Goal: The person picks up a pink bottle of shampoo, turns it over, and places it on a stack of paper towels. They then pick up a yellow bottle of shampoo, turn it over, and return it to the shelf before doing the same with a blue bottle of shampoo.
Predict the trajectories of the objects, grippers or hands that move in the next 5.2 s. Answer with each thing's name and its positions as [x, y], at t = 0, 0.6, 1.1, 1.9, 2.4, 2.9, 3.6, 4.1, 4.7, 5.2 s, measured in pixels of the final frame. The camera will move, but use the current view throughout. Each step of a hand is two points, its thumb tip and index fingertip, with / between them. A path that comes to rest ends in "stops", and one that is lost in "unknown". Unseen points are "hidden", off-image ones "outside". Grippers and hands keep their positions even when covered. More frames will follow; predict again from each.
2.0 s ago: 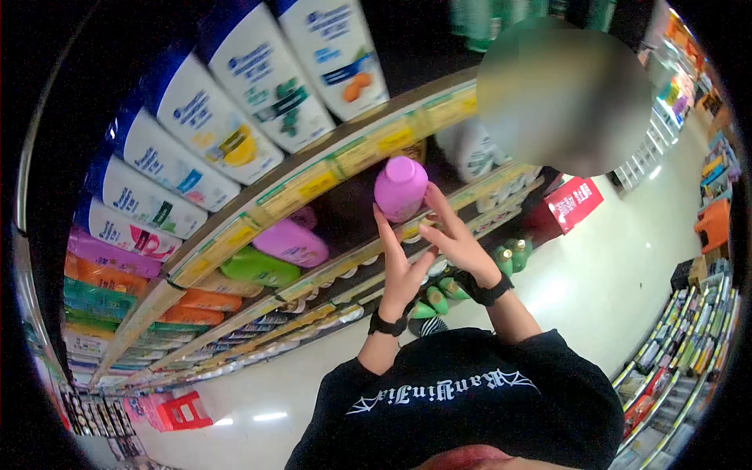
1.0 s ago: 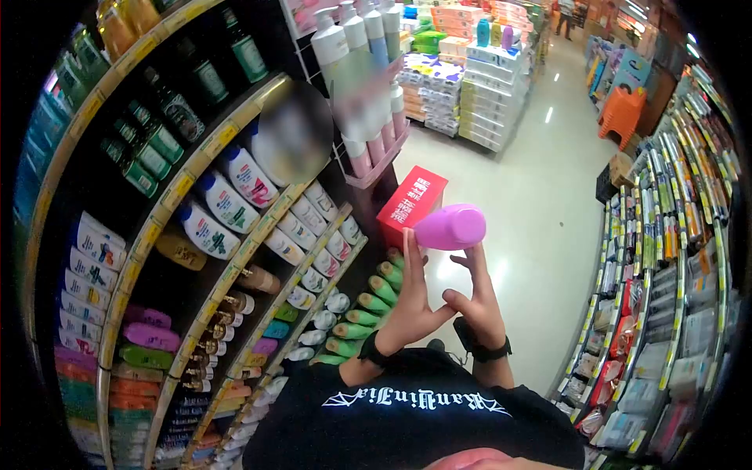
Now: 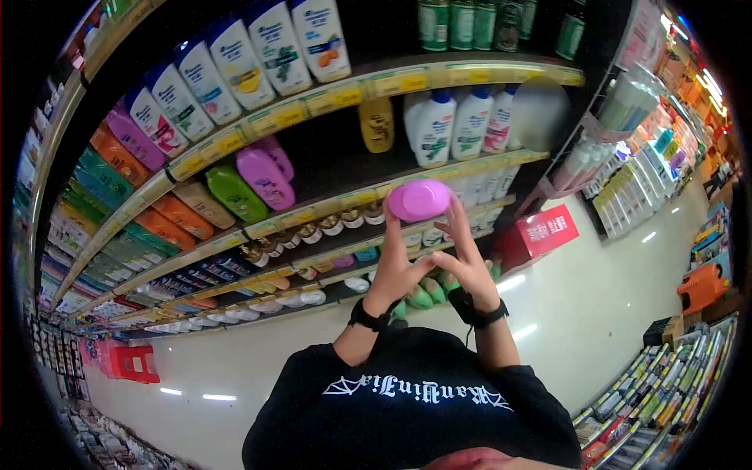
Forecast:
pink shampoo bottle: [419, 201] [313, 144] [303, 146] [307, 147] [307, 147] [307, 147] [307, 147] hidden hidden hidden
pink shampoo bottle: [266, 177] [266, 177] [266, 177] [275, 175] [371, 193] [588, 289] [653, 328] [680, 265] [674, 228] [694, 230]
left hand: [438, 256]/[389, 199] [322, 161]/[301, 148] [316, 159]/[291, 148] [278, 188]/[249, 166] [368, 204]/[367, 175] [582, 308]/[587, 284] [657, 330]/[664, 310] [673, 268]/[683, 244] [676, 234]/[676, 212] [696, 236]/[695, 215]
right hand: [430, 255]/[453, 191] [323, 163]/[329, 142] [305, 146]/[312, 141] [271, 187]/[278, 162] [377, 203]/[382, 170] [602, 302]/[609, 278] [650, 341]/[650, 337] [681, 271]/[677, 272] [680, 234]/[677, 232] [700, 236]/[695, 234]

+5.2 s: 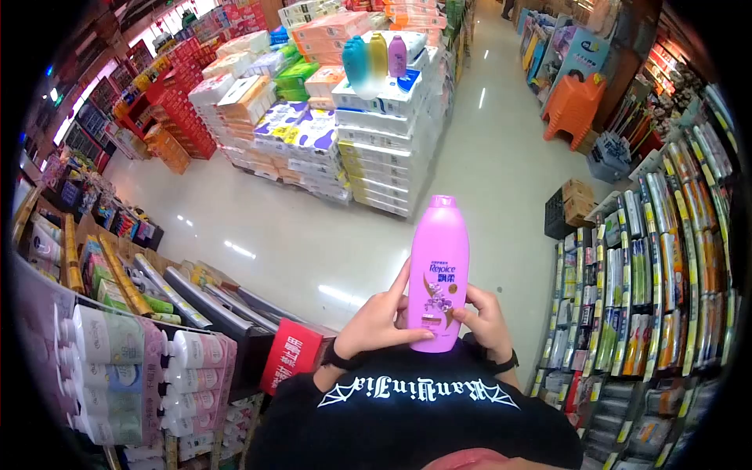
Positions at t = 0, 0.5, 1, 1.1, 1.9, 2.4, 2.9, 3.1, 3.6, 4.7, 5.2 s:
pink shampoo bottle: [438, 275] [462, 193] [397, 103] [388, 100] [395, 60] [401, 60] [397, 59] [397, 57] [396, 60] [400, 72] [405, 75]
left hand: [429, 334]/[409, 253] [452, 230]/[440, 172] [390, 124]/[381, 92] [383, 120]/[374, 92] [395, 69]/[384, 59] [401, 63]/[392, 59] [398, 61]/[390, 56] [397, 62]/[388, 56] [396, 64]/[389, 58] [393, 77]/[387, 70] [404, 79]/[390, 72]
right hand: [450, 311]/[444, 292] [470, 219]/[465, 215] [399, 117]/[406, 107] [391, 114]/[399, 104] [400, 66]/[403, 61] [406, 66]/[407, 61] [402, 65]/[403, 60] [401, 60]/[403, 56] [397, 64]/[401, 59] [398, 77]/[401, 71] [408, 76]/[400, 69]

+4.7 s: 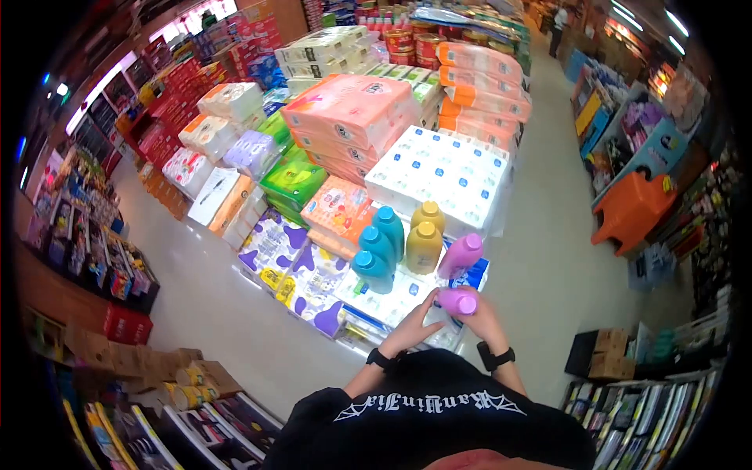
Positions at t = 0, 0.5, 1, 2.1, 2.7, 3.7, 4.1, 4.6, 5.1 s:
pink shampoo bottle: [457, 302] [465, 317] [426, 373] outside hidden hidden hidden hidden hidden
left hand: [444, 324]/[436, 288] [461, 330]/[439, 299] [438, 383]/[414, 375] outside unknown
right hand: [452, 314]/[460, 288] [470, 317]/[460, 295] [446, 375]/[432, 361] outside unknown

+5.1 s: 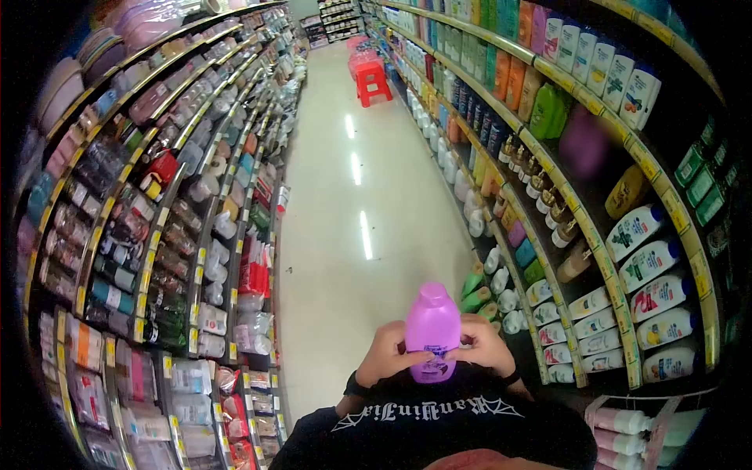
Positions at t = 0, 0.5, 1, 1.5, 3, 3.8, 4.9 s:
pink shampoo bottle: [432, 334] [460, 209] [486, 155] [545, 134] [565, 129] [565, 129] hidden
left hand: [431, 355]/[427, 338] [453, 222]/[452, 212] [476, 161]/[469, 150] [533, 135]/[540, 118] [514, 139]/[534, 140] [458, 223]/[471, 243] [420, 447]/[426, 469]
right hand: [441, 359]/[445, 340] [460, 229]/[465, 219] [479, 169]/[492, 173] [539, 144]/[556, 140] [544, 155]/[558, 159] [406, 298]/[406, 312] [296, 428]/[292, 436]

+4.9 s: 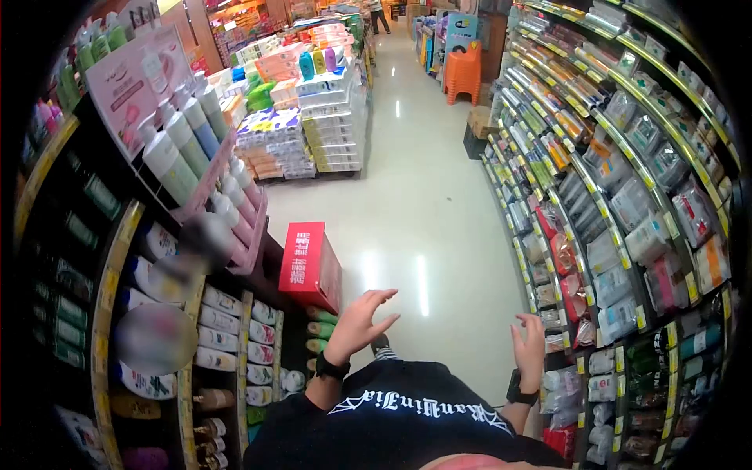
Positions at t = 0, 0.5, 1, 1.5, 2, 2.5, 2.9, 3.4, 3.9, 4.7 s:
left hand: [397, 317]/[394, 292] [333, 233]/[329, 216] [334, 179]/[328, 169] [382, 130]/[372, 119] [368, 109]/[360, 100] [332, 96]/[325, 90] [326, 87]/[318, 83] [339, 64]/[332, 61] [330, 58]/[325, 56] [331, 59]/[324, 58]
right hand: [514, 327]/[519, 317] [431, 232]/[435, 223] [407, 161]/[408, 155] [435, 136]/[436, 132] [417, 118]/[418, 115] [369, 94]/[369, 92] [361, 85]/[360, 83] [364, 67]/[363, 66] [358, 62]/[358, 61] [335, 59]/[336, 53]

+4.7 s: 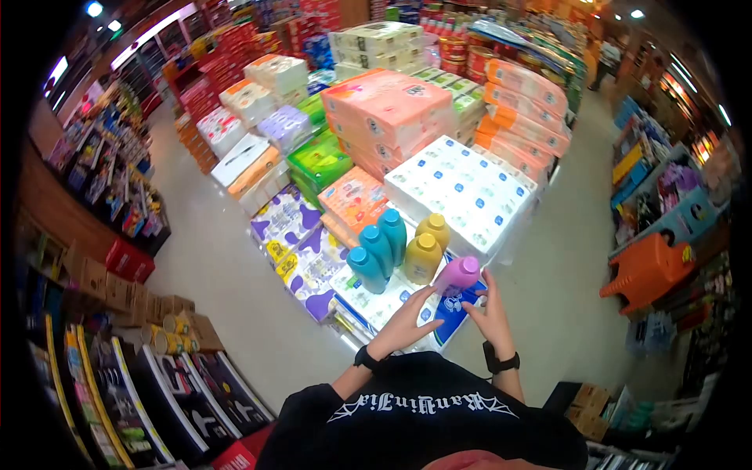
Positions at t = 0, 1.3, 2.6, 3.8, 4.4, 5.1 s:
pink shampoo bottle: [456, 276] [437, 315] [423, 315] [419, 312] [420, 314] [400, 329]
left hand: [440, 324]/[434, 286] [437, 326]/[432, 304] [424, 326]/[419, 303] [424, 326]/[412, 304] [417, 326]/[406, 310] [417, 377]/[392, 352]
right hand: [463, 305]/[487, 271] [442, 326]/[430, 308] [431, 326]/[418, 305] [428, 323]/[418, 303] [428, 322]/[424, 312] [433, 368]/[418, 347]

